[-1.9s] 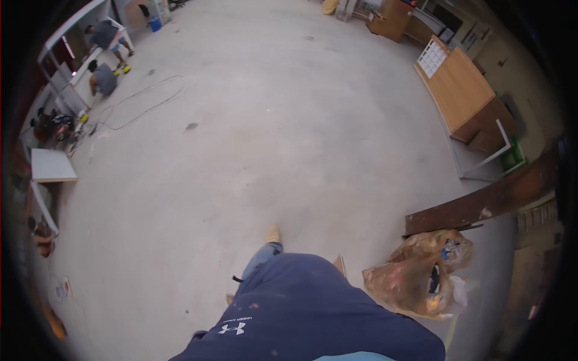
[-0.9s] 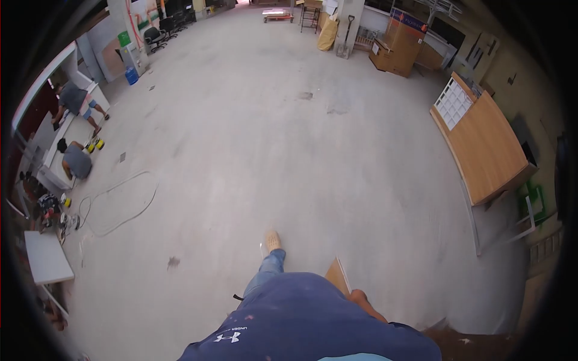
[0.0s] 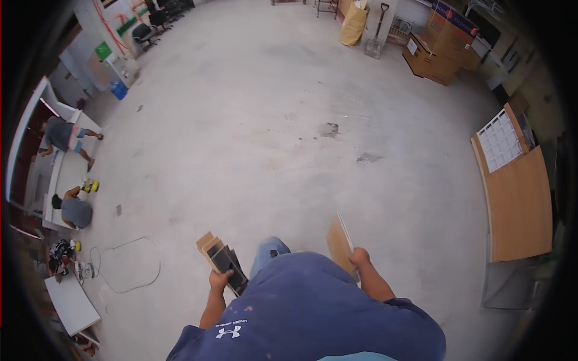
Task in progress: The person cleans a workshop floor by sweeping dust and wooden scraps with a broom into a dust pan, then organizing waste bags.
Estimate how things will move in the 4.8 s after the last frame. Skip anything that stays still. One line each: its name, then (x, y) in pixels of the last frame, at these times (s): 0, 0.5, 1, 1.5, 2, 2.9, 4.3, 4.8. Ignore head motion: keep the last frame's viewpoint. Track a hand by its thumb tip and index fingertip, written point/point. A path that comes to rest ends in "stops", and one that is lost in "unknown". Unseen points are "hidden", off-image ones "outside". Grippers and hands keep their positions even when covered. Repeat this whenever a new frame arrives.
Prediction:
stack of small wood offcuts: (222, 262) (242, 182) (247, 70) (241, 78) (263, 14) outside outside outside
bunch of long thin wooden boards: (341, 246) (345, 162) (335, 106) (316, 52) (328, 47) (326, 4) (338, 6) (338, 5)
left hand: (234, 270)/(223, 267) (253, 185)/(242, 188) (252, 71)/(244, 72) (243, 79)/(238, 84) (266, 15)/(262, 16) outside outside outside
right hand: (352, 254)/(356, 251) (351, 175)/(356, 177) (340, 114)/(344, 118) (318, 54)/(322, 57) (327, 49)/(331, 52) (331, 4)/(335, 2) (337, 6)/(338, 7) (336, 4)/(337, 5)

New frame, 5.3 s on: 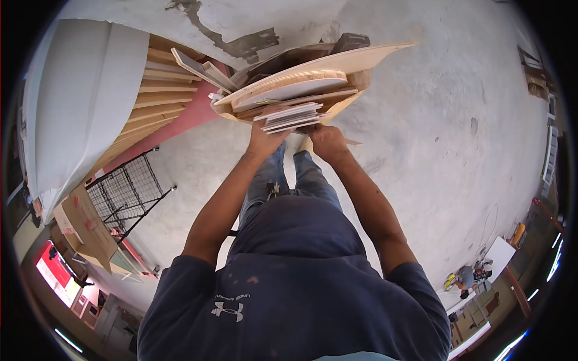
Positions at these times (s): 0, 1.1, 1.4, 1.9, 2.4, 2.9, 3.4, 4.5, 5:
bunch of long thin wooden boards: hidden (351, 176) (368, 160) (269, 120) (246, 128) (277, 109) (284, 105) (281, 110) (287, 114)
yellow sack of wood scraps: (296, 88) (295, 89) (299, 86) (291, 91) (290, 96) (296, 95) (298, 94) (298, 96) (299, 101)
left hand: (292, 127)/(284, 107) (260, 132)/(261, 131) (261, 133)/(264, 132) (257, 139)/(262, 138) (262, 148)/(264, 147) (262, 145)/(266, 144) (264, 143)/(267, 142) (264, 144)/(265, 145) (266, 149)/(266, 150)
right hand: (316, 137)/(314, 132) (398, 191)/(396, 181) (480, 216)/(491, 196) (309, 101)/(298, 94) (255, 135)/(247, 124) (303, 110)/(302, 102) (301, 107)/(299, 105) (279, 131)/(278, 116) (304, 120)/(304, 115)

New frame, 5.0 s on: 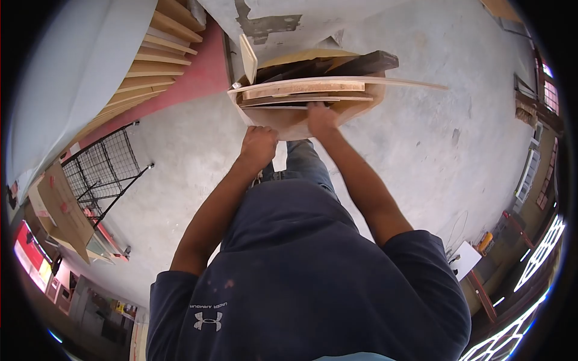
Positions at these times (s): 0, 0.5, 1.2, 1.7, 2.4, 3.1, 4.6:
left hand: (274, 140)/(274, 141) (276, 136)/(276, 136) (271, 132)/(271, 132) (239, 94)/(227, 104) (239, 134)/(236, 137) (228, 107)/(231, 114) (255, 108)/(257, 117)
right hand: (313, 115)/(312, 110) (334, 107)/(332, 107) (320, 106)/(323, 98) (367, 99)/(387, 103) (360, 134)/(360, 135) (371, 115)/(372, 124) (354, 95)/(352, 106)

